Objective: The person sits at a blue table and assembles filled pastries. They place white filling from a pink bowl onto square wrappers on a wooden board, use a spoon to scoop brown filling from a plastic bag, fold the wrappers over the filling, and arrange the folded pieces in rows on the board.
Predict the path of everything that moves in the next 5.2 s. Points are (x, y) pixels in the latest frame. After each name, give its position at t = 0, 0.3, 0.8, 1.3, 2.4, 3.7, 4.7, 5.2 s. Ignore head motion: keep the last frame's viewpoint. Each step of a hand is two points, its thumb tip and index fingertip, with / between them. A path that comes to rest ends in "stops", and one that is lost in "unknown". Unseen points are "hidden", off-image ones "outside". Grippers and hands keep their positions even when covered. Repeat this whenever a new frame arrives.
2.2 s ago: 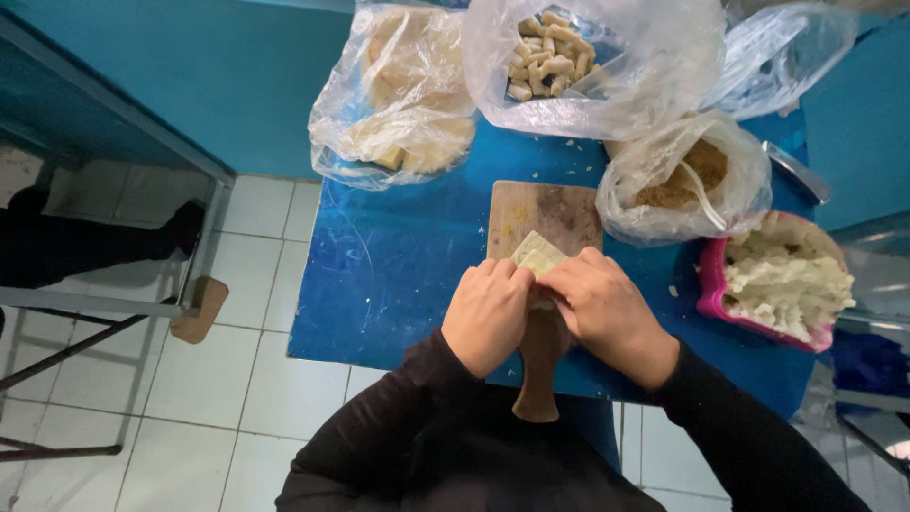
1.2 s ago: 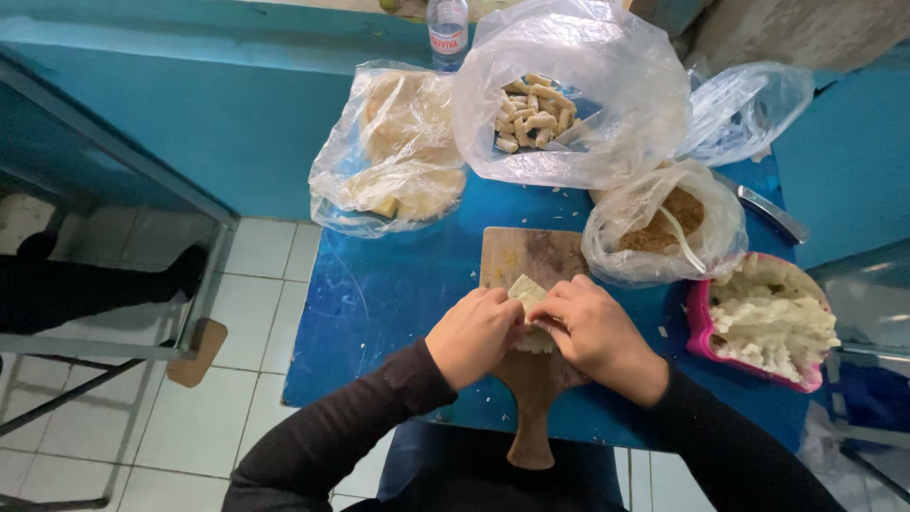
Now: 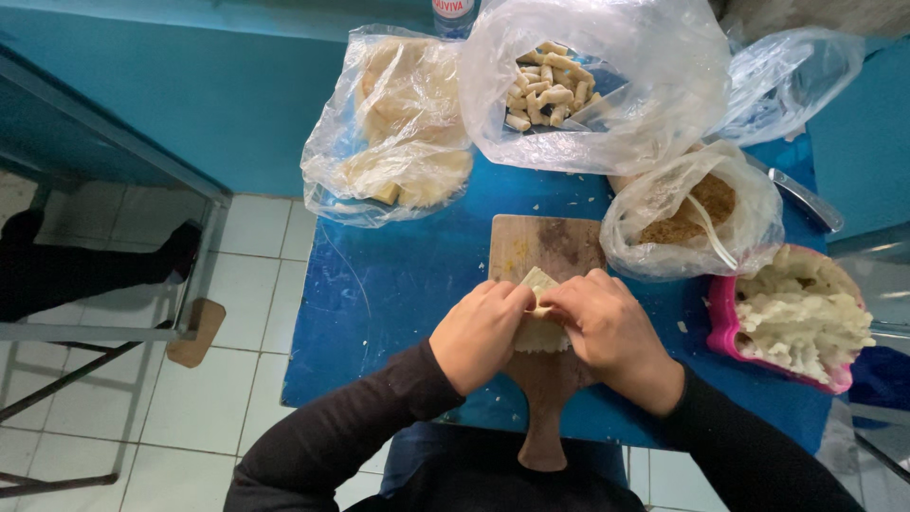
pale square pastry wrapper: (540, 334) (540, 334) (540, 334) (540, 334) (540, 334) (545, 314) (544, 309) (545, 305)
white plastic spoon: (708, 230) (708, 230) (708, 230) (708, 230) (714, 202) (571, 320) (702, 224) (702, 224)
left hand: (512, 328)/(523, 313) (512, 328)/(521, 310) (512, 316)/(522, 275) (543, 323)/(560, 302) (512, 334)/(493, 316) (518, 324)/(515, 287) (531, 329)/(547, 279) (535, 329)/(543, 317)
right hand: (556, 320)/(545, 307) (547, 320)/(543, 308) (553, 317)/(535, 288) (581, 301)/(574, 268) (750, 188)/(737, 187) (615, 356)/(590, 338) (572, 318)/(582, 310) (569, 329)/(562, 306)

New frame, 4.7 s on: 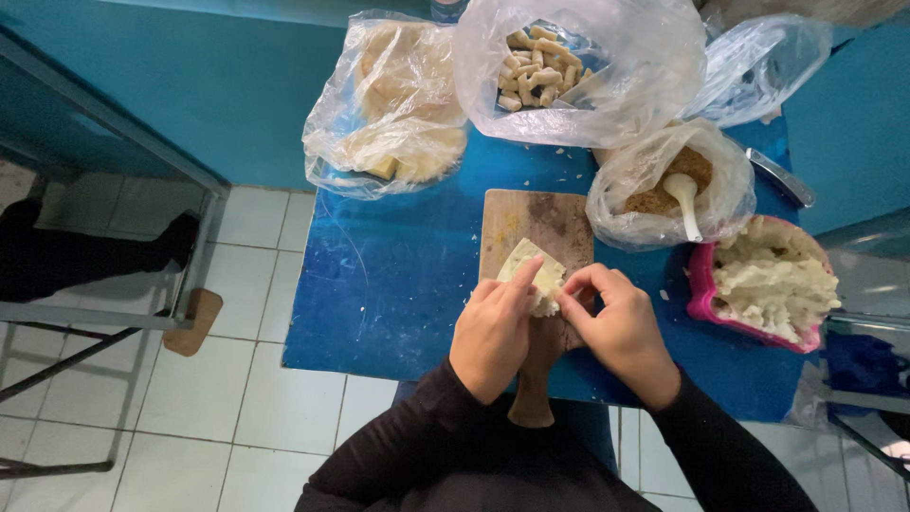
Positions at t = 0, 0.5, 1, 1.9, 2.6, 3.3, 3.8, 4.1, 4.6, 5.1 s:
left hand: (522, 307)/(537, 257) (526, 308)/(534, 295) (529, 290)/(526, 287) (499, 304)/(518, 284) (509, 310)/(529, 282) (511, 307)/(528, 275) (513, 310)/(528, 284) (519, 302)/(531, 279) (513, 315)/(533, 286) (510, 323)/(528, 292)
right hand: (561, 297)/(571, 290) (559, 306)/(552, 285) (550, 292)/(547, 282) (543, 272)/(553, 277) (542, 269)/(551, 272) stops

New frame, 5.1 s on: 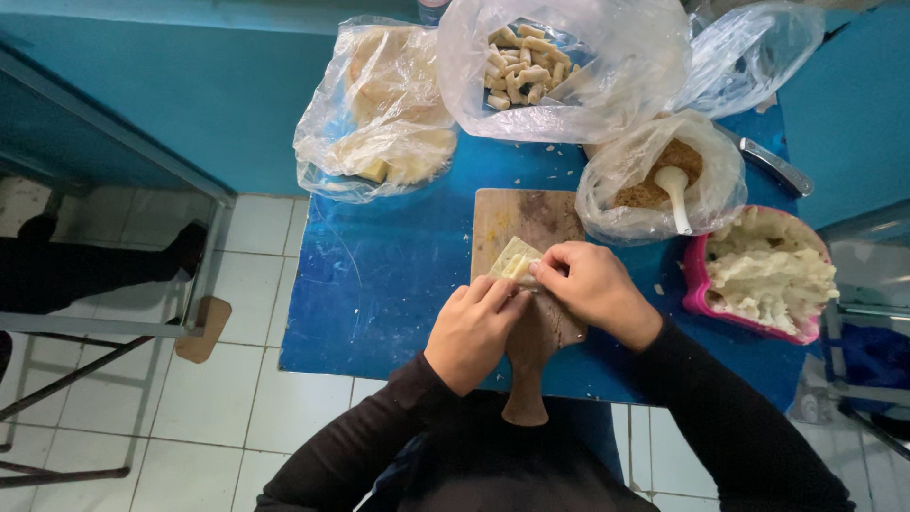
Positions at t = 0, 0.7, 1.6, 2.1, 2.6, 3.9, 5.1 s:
pale square pastry wrapper: (516, 265) (526, 265) (529, 265) (530, 261) (524, 255) (523, 262) (609, 182)
pale square pastry wrapper: hidden hidden hidden hidden (528, 288) (528, 288) (537, 267)
left hand: (509, 322)/(526, 291) (516, 282)/(512, 267) (524, 290)/(523, 274) (512, 289)/(522, 281) (511, 285)/(516, 278) (502, 290)/(510, 280) (519, 278)/(506, 261)
right hand: (534, 267)/(544, 270) (545, 282)/(547, 279) (549, 276)/(543, 263) (546, 282)/(544, 275) (549, 279)/(532, 273) (546, 282)/(532, 274) (616, 190)/(614, 179)

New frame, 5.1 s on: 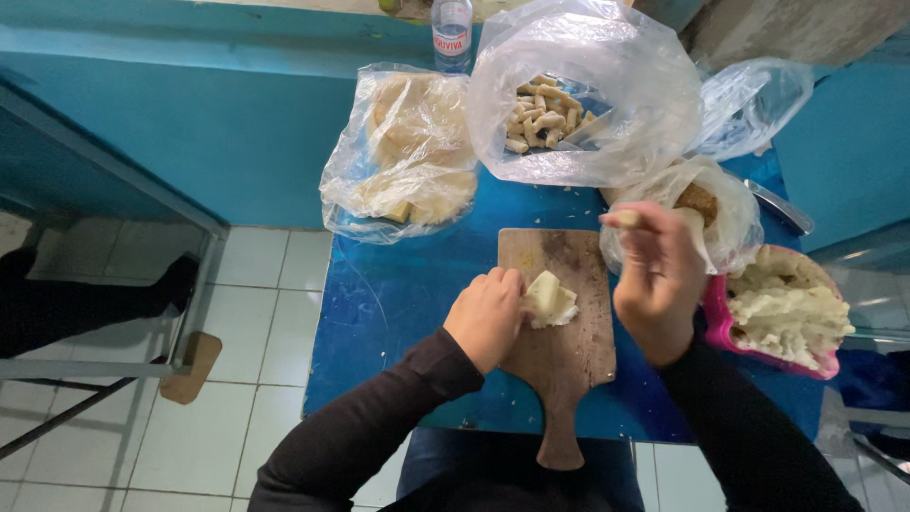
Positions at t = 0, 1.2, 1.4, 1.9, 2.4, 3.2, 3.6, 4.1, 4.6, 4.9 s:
pale square pastry wrapper: (549, 300) (570, 342) (562, 341) (553, 337) (548, 340) (553, 345) (558, 344) (555, 347) (549, 341) (547, 333)
white plastic spoon: (697, 232) (699, 207) (693, 212) (721, 233) (581, 336) (712, 231) (679, 225) stops
left hand: (528, 310)/(516, 293) (546, 341)/(551, 290) (536, 340)/(548, 280) (537, 351)/(531, 295) (529, 360)/(518, 300) (527, 350)/(518, 299) (540, 346)/(540, 301) (540, 358)/(544, 310) (537, 369)/(550, 351) (549, 378)/(547, 351)
right hand: (629, 227)/(626, 216) (711, 201)/(712, 204) (711, 189)/(711, 194) (781, 221)/(765, 226) (619, 329)/(609, 322) (741, 265)/(739, 261) (612, 325)/(616, 313) (576, 349)/(583, 339) (571, 369)/(566, 347) (565, 351)/(561, 340)

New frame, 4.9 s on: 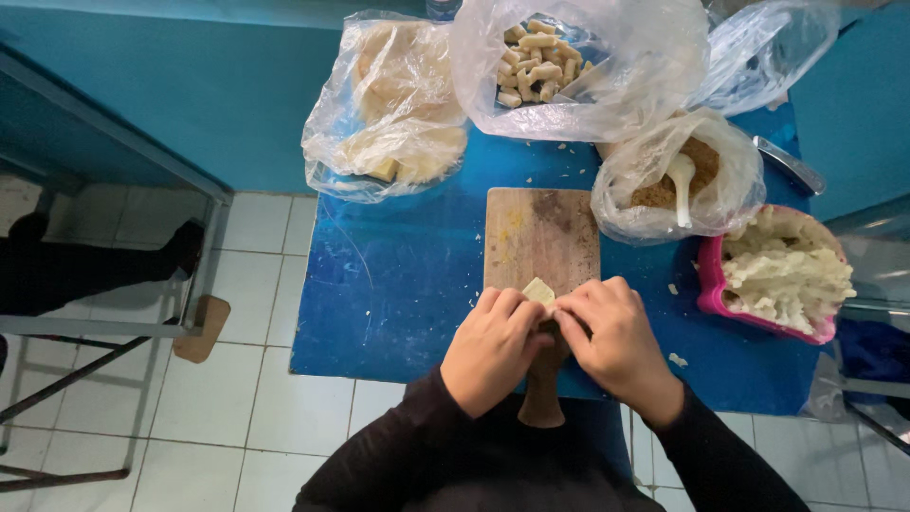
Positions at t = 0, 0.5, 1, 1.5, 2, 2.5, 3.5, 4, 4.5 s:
pale square pastry wrapper: (540, 299) (542, 297) (539, 290) (540, 288) (538, 283) (536, 246) hidden hidden hidden
stack of yellowish pastry wrappers: (368, 158) (368, 158) (368, 158) (368, 158) (368, 158) (368, 158) (380, 155) (361, 140) (556, 258)
left hand: (542, 343)/(540, 317) (532, 308)/(533, 297) (526, 300)/(526, 294) (519, 302)/(527, 294) (513, 303)/(525, 285) (423, 227)/(433, 215) (383, 162)/(382, 162) (329, 95)/(333, 106) (536, 270)/(551, 262)
right hand: (560, 317)/(556, 307) (557, 308)/(558, 296) (551, 301)/(552, 296) (554, 298)/(548, 293) (549, 291)/(539, 280) (550, 254)/(541, 235) (589, 261)/(593, 220) (582, 279)/(581, 239) (531, 296)/(547, 261)

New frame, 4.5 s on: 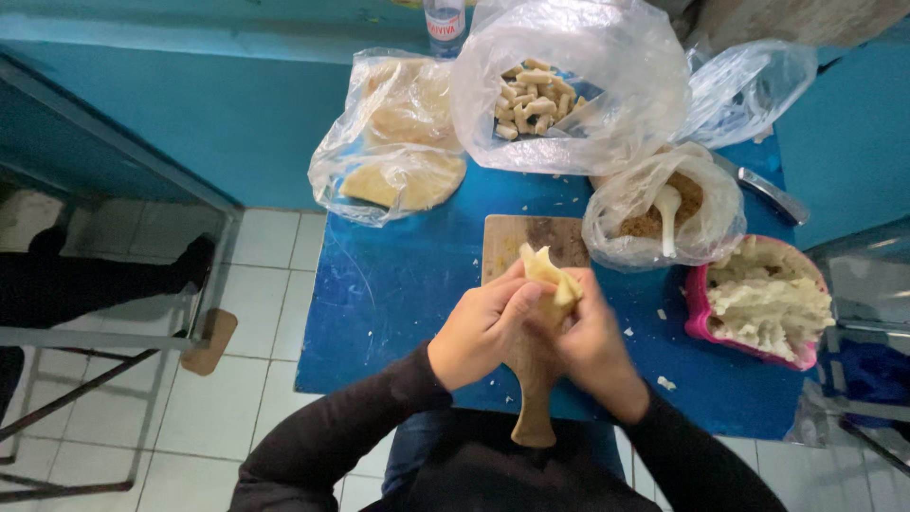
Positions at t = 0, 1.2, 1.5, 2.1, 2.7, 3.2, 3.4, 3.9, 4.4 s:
stack of yellowish pastry wrappers: (547, 282) (526, 259) (526, 258) (529, 265) (479, 226) (520, 254) (520, 253) (522, 255) (518, 264)
thin yellowish pastry wrapper: hidden hidden hidden (553, 266) (529, 260) (535, 293) stops
thin yellowish pastry wrapper: hidden hidden hidden hidden hidden hidden (541, 256) (535, 264) (558, 266)
left hand: (531, 292)/(546, 284) (520, 295)/(525, 222) (522, 291)/(511, 217) (515, 288)/(514, 213) (465, 244)/(449, 192) (520, 275)/(512, 214) (529, 270)/(517, 211) (533, 277)/(516, 208) (531, 287)/(515, 209)
right hand: (528, 316)/(543, 282) (537, 289)/(540, 272) (538, 288)/(542, 272) (568, 262)/(564, 260) (527, 291)/(528, 278) (535, 287)/(543, 258) (557, 268)/(553, 257) (552, 276)/(547, 268) (585, 250)/(577, 247)

